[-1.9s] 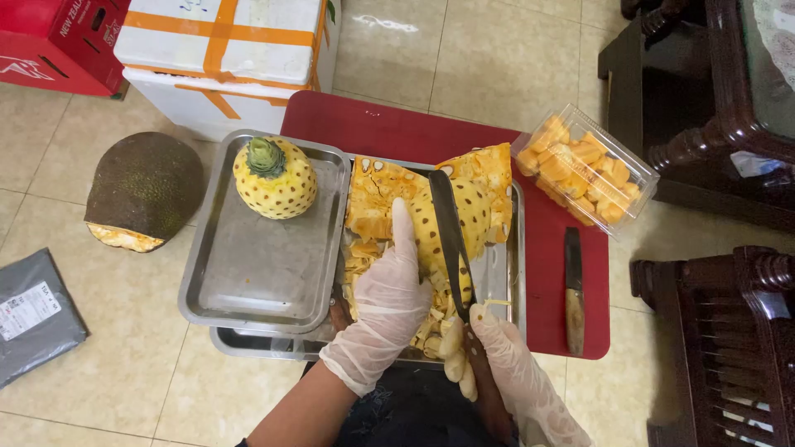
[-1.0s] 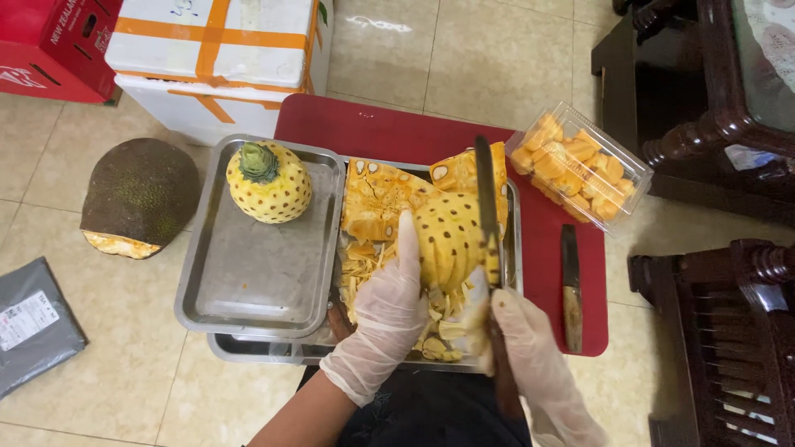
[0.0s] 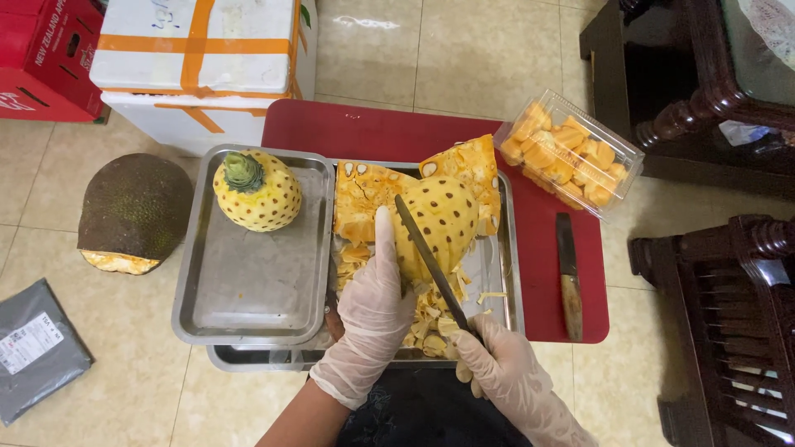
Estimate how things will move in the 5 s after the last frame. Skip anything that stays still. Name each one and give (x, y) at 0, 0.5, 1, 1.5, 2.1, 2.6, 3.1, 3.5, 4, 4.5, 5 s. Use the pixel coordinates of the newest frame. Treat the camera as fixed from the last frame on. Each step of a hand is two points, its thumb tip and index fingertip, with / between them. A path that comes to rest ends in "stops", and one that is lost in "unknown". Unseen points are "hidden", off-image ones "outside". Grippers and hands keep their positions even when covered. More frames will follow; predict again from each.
peeled pineapple with green stem: (435, 227) (444, 230) (447, 224) (446, 226) (455, 231) (460, 240) (452, 227) (462, 229) (447, 227) (428, 217) (401, 177)
large knife with dark brown handle: (455, 305) (448, 287) (459, 283) (473, 302) (468, 282) (467, 271) (459, 261) (469, 266) (463, 274) (479, 309) (495, 313)
left hand: (421, 288)/(377, 219) (414, 282)/(385, 223) (413, 287)/(389, 211) (407, 287)/(389, 213) (418, 289)/(398, 219) (414, 285)/(414, 225) (395, 263)/(402, 212) (413, 267)/(410, 214) (400, 271)/(395, 211) (380, 257)/(375, 206) (376, 232)/(338, 169)
right hand: (458, 332)/(456, 353) (444, 308)/(441, 338) (464, 312)/(448, 340) (493, 297)/(457, 350) (487, 274)/(454, 327) (478, 258)/(449, 311) (456, 272)/(443, 301) (469, 282)/(451, 308) (472, 283)/(451, 319) (486, 328)/(469, 362) (503, 329)/(487, 360)

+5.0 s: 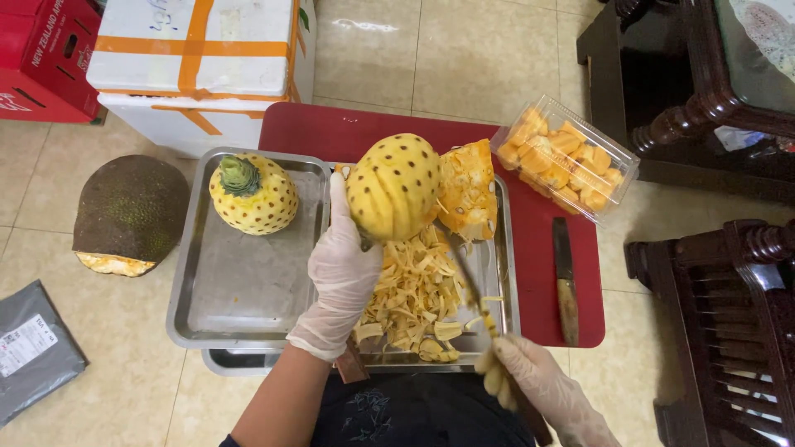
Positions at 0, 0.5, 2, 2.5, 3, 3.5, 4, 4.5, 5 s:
peeled pineapple with green stem: (394, 186) (428, 247) (405, 243) (404, 244) (424, 254) (419, 249) (417, 250) (426, 259) (423, 259)
large knife with dark brown handle: (488, 323) (478, 273) (452, 330) (442, 322) (440, 289) (474, 318) (467, 319) (460, 297) (459, 284)
left hand: (369, 241)/(330, 179) (410, 307)/(379, 238) (396, 307)/(350, 240) (384, 308)/(341, 236) (398, 315)/(354, 240) (405, 305)/(366, 233) (400, 306)/(361, 235) (399, 318)/(362, 238) (391, 316)/(359, 244)
right hand: (496, 339)/(480, 370) (490, 274)/(452, 305) (450, 353)/(445, 335) (442, 345)/(448, 350) (442, 319)/(433, 327) (492, 320)/(449, 367) (485, 322)/(445, 370) (476, 302)/(440, 352) (474, 288)/(440, 331)

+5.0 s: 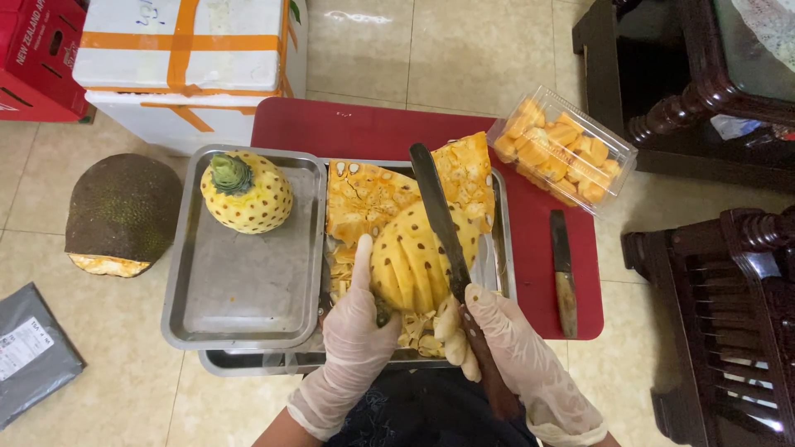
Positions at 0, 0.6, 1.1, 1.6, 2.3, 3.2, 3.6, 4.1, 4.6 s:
peeled pineapple with green stem: (422, 256) (409, 230) (411, 227) (410, 237) (401, 232) (401, 220) (413, 221) (430, 225) (431, 228)
large knife with dark brown handle: (460, 282) (441, 340) (437, 329) (421, 306) (439, 299) (448, 325) (451, 326) (455, 322) (458, 323)
left hand: (390, 314)/(357, 242) (389, 301)/(377, 255) (398, 294)/(381, 259) (401, 303)/(377, 254) (398, 302)/(377, 261) (387, 280)/(397, 290) (389, 282)/(417, 295) (403, 282)/(420, 301) (405, 284)/(409, 319)
right hand: (475, 286)/(441, 330) (435, 360)/(431, 343) (430, 350)/(434, 338) (419, 331)/(425, 321) (429, 335)/(428, 335) (446, 351)/(448, 327) (452, 352)/(451, 326) (458, 349)/(456, 325) (459, 348)/(457, 329)

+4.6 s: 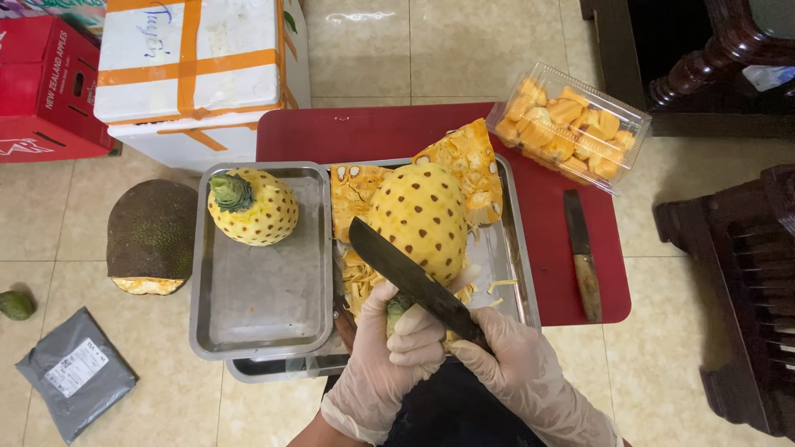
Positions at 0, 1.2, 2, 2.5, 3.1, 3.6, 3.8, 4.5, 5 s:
peeled pineapple with green stem: (417, 226) (426, 231) (422, 215) (427, 220) (426, 227) (439, 233) (431, 227) (422, 221) (438, 231)
large knife with dark brown handle: (458, 318) (444, 296) (487, 302) (480, 303) (479, 303) (468, 280) (506, 282) (472, 308) (464, 298)
left hand: (397, 284)/(402, 319) (412, 298)/(406, 341) (406, 268)/(434, 280) (407, 275)/(429, 286) (407, 279)/(399, 329) (425, 291)/(416, 344) (424, 287)/(419, 332) (410, 291)/(410, 307) (424, 303)/(426, 314)
right hand: (458, 343)/(460, 324) (443, 324)/(446, 275) (494, 315)/(475, 332) (488, 317)/(468, 349) (488, 317)/(468, 346) (470, 299)/(461, 335) (512, 322)/(478, 336) (473, 338)/(481, 323) (461, 327)/(473, 317)

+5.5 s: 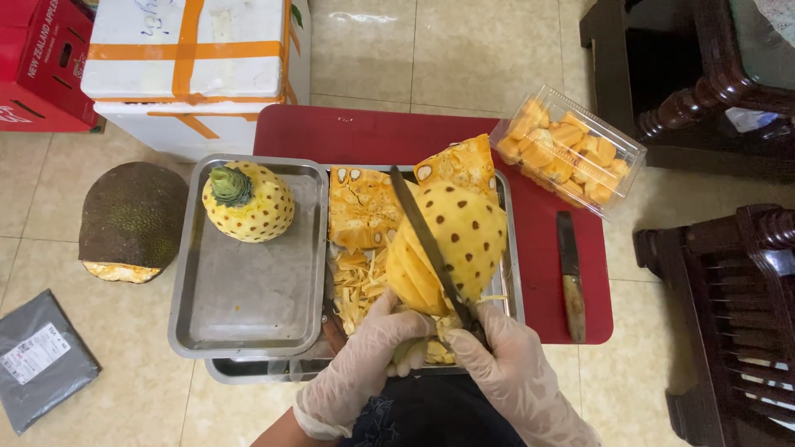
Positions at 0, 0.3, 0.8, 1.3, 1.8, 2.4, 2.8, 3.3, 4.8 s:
large knife with dark brown handle: (453, 294) (464, 310) (483, 322) (479, 317) (473, 308) (456, 342) (469, 330) (463, 322) (485, 318)
left hand: (430, 322)/(435, 301) (426, 308)/(435, 298) (414, 308)/(401, 334) (423, 323)/(437, 323) (425, 327)/(429, 323) (414, 308)/(419, 287) (413, 314)/(418, 292) (409, 322)/(405, 259) (409, 322)/(415, 290)
right hand: (451, 330)/(449, 299) (462, 351)/(452, 354) (493, 340)/(460, 376) (487, 336)/(456, 372) (479, 328)/(455, 364) (458, 371)/(462, 350) (465, 356)/(468, 336) (459, 351)/(458, 343) (490, 336)/(459, 375)

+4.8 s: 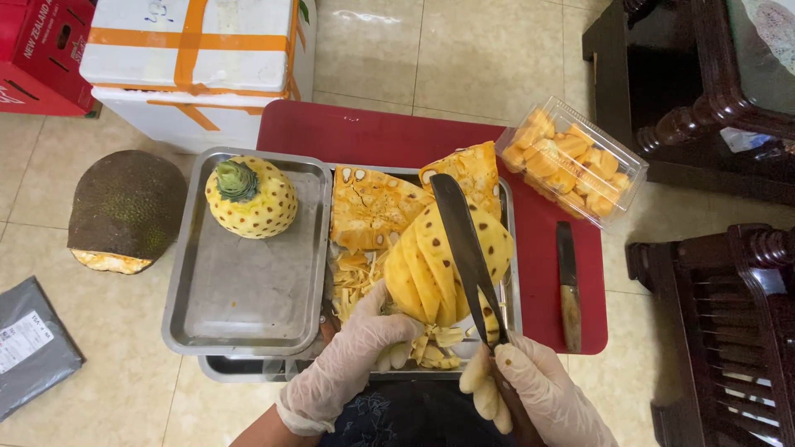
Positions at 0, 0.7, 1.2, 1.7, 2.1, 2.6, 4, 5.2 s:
peeled pineapple with green stem: (447, 261) (452, 274) (449, 275) (415, 251) (414, 252) (419, 255) (425, 256) (434, 257)
large knife with dark brown handle: (492, 327) (483, 322) (480, 301) (506, 302) (467, 322) (464, 318) (494, 316) (484, 262)
left hand: (415, 327)/(420, 294) (424, 334)/(424, 292) (419, 332)/(408, 268) (396, 311)/(396, 278) (395, 318)/(393, 295) (398, 321)/(392, 272) (403, 322)/(405, 266) (408, 308)/(391, 237)
right hand: (497, 345)/(464, 382) (489, 339)/(457, 378) (484, 313)/(461, 356) (502, 337)/(485, 350) (465, 349)/(472, 351) (461, 346)/(463, 340) (511, 328)/(468, 370) (493, 274)/(458, 319)

